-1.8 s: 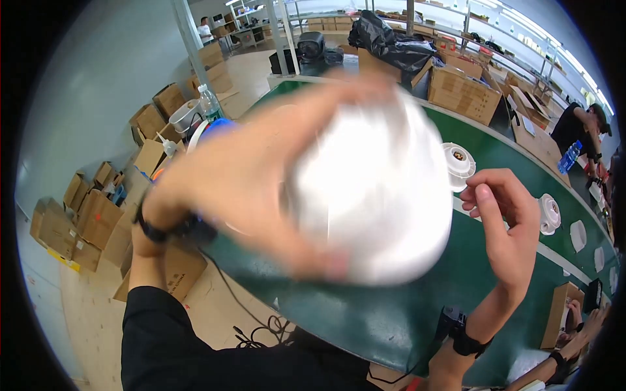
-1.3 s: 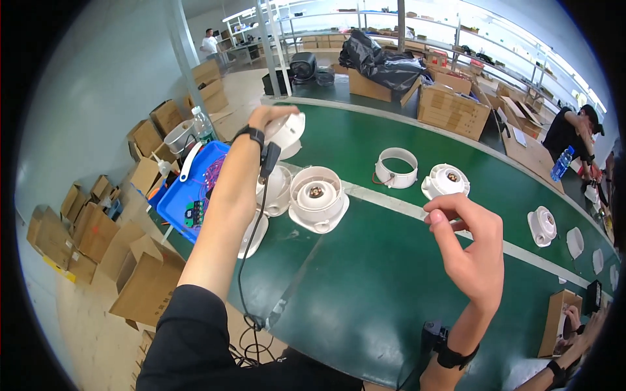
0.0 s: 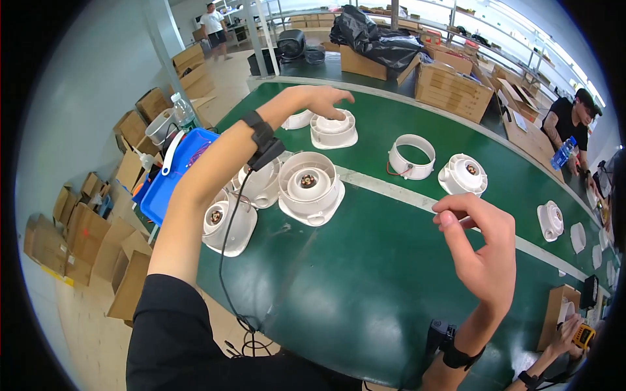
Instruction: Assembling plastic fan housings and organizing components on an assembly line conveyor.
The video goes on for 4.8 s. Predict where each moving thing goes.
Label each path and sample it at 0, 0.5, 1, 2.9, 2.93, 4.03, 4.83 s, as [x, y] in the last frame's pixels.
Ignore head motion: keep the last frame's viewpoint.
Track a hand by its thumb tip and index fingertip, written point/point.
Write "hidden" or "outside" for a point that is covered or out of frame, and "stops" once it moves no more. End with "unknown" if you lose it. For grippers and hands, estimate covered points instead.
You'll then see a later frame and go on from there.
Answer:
white fan base with motor: [311, 194] [329, 229] [353, 264] stops
white plastic ring with wire: [308, 176] [331, 216] [361, 199] outside outside [355, 239] [472, 220]
left hand: [342, 123]/[351, 99] [335, 189]/[344, 185] [320, 183]/[325, 170] [394, 208]/[413, 113] [389, 211]/[410, 112] [377, 148]/[419, 133] [407, 132]/[428, 141]
right hand: [445, 216]/[441, 209] [433, 227]/[428, 220] [438, 229]/[436, 220] [460, 226]/[423, 202] [459, 229]/[419, 203] [406, 261]/[428, 268] [509, 207]/[485, 244]

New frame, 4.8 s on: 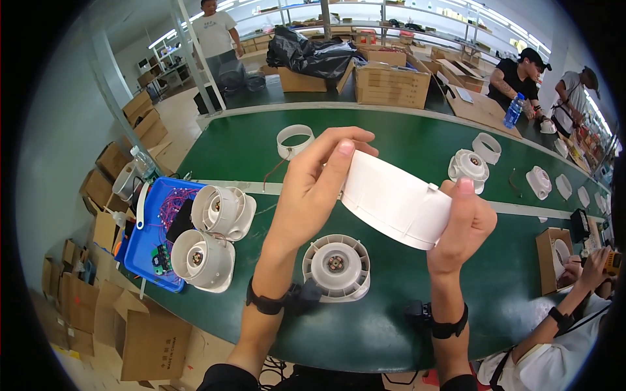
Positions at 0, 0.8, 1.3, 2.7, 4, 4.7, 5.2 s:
white fan base with motor: [335, 268] [335, 268] [335, 268] [335, 268] [335, 268] [294, 156] [289, 143]
white plastic ring with wire: [395, 199] [367, 195] [391, 169] [389, 163] [370, 145] stops
left hand: [348, 140]/[370, 142] [318, 134]/[325, 166] [367, 160]/[335, 114] [321, 145]/[340, 107] [341, 284]/[362, 227] [309, 155]/[287, 133] [328, 191]/[330, 170]
right hand: [456, 178]/[447, 216] [442, 161]/[428, 142] [441, 162]/[435, 139] [462, 146]/[428, 153] [423, 162]/[415, 160] [424, 172]/[419, 167] [422, 173]/[414, 172]

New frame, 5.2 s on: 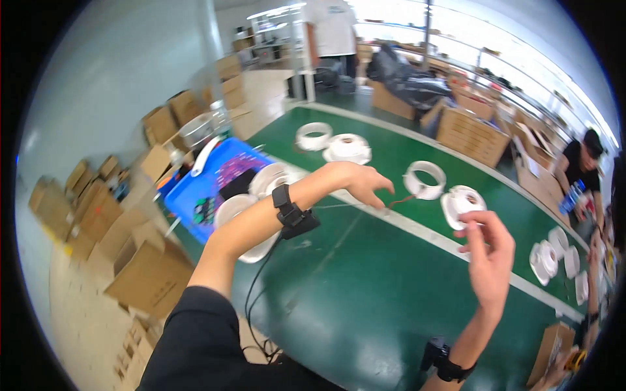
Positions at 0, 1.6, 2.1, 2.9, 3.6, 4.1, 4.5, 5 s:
white fan base with motor: [246, 235] [246, 235] [359, 295] [350, 335] [372, 277] stops
white plastic ring with wire: [236, 215] [362, 276] [385, 243] outside [471, 298] [388, 223] [421, 225] [389, 214]
left hand: [380, 210]/[387, 192] [364, 244]/[367, 238] [338, 284]/[353, 265] [343, 307]/[382, 285] [363, 261]/[375, 242] [399, 215]/[397, 159] [397, 199]/[397, 170] [391, 183]/[404, 179]
right hand: [471, 222]/[464, 219] [382, 258]/[379, 239] [401, 238]/[391, 218] [509, 320]/[530, 274] [466, 261]/[469, 240] [412, 249]/[448, 226] [446, 240]/[461, 199] [454, 232]/[454, 207]

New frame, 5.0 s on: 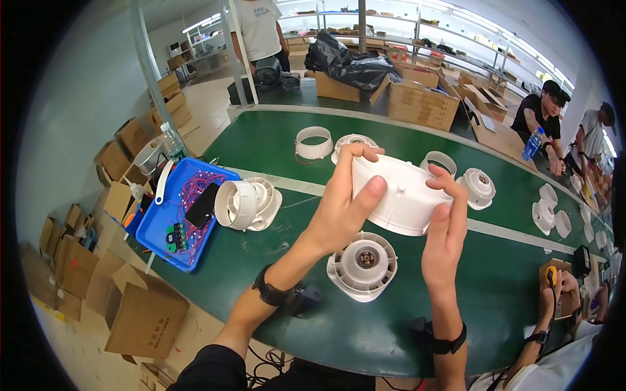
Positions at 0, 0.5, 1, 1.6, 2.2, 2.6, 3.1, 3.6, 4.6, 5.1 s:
white fan base with motor: [363, 266] [363, 266] [363, 266] [363, 266] [363, 266] [363, 266] [363, 266] [363, 266] [321, 129] [292, 145]
white plastic ring with wire: [399, 195] [412, 189] [418, 214] [398, 181] [407, 191] [404, 190] [295, 144] [283, 141] stops
left hand: [369, 169]/[379, 163] [356, 158]/[377, 152] [380, 193]/[388, 184] [355, 166]/[360, 155] [374, 171]/[371, 172] [370, 203]/[389, 153] [285, 145]/[285, 145] [342, 204]/[347, 195] [312, 135]/[316, 134] [308, 144]/[300, 137]
right hand: [438, 202]/[431, 179] [436, 205]/[448, 162] [443, 197]/[404, 190] [452, 184]/[424, 166] [433, 193]/[443, 168] [446, 184]/[433, 168] [443, 191]/[433, 172] [452, 196]/[441, 178] [432, 207]/[421, 192] [422, 208]/[413, 196]

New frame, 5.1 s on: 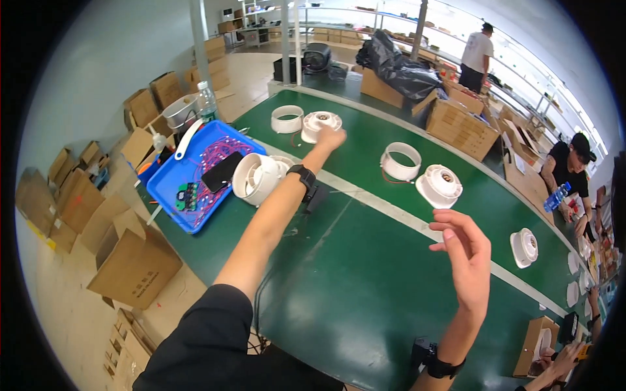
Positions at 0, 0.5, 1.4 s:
white plastic ring with wire: [254, 179] [281, 181] [453, 218]
left hand: [360, 142]/[354, 133] [283, 167]/[299, 158] [423, 210]/[443, 164]
right hand: [455, 235]/[449, 220] [442, 239]/[433, 228] [482, 238]/[497, 199]

